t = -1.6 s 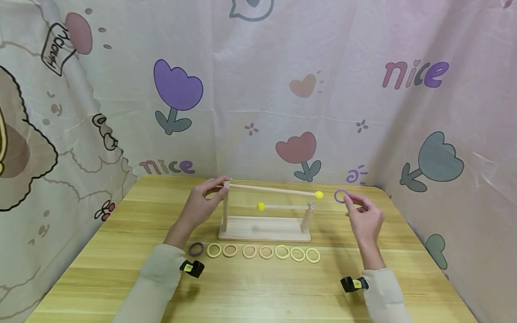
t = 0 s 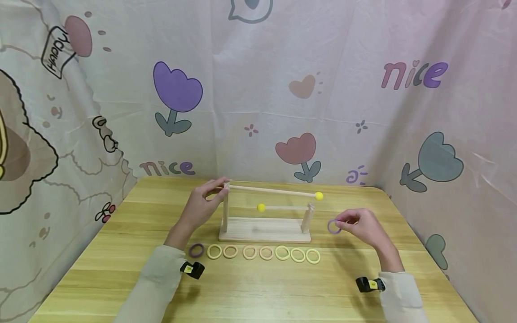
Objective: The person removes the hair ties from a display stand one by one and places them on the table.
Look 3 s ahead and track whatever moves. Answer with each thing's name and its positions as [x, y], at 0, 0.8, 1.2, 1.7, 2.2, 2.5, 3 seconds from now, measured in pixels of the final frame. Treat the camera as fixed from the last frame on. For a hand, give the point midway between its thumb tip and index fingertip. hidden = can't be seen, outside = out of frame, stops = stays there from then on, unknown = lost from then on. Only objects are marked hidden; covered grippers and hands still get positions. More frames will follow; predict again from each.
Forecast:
light purple hair tie: [334, 226] [332, 237] [332, 243] [330, 252] [330, 255] stops
right hand: [333, 225] [328, 236] [327, 242] [324, 250] [322, 254] stops

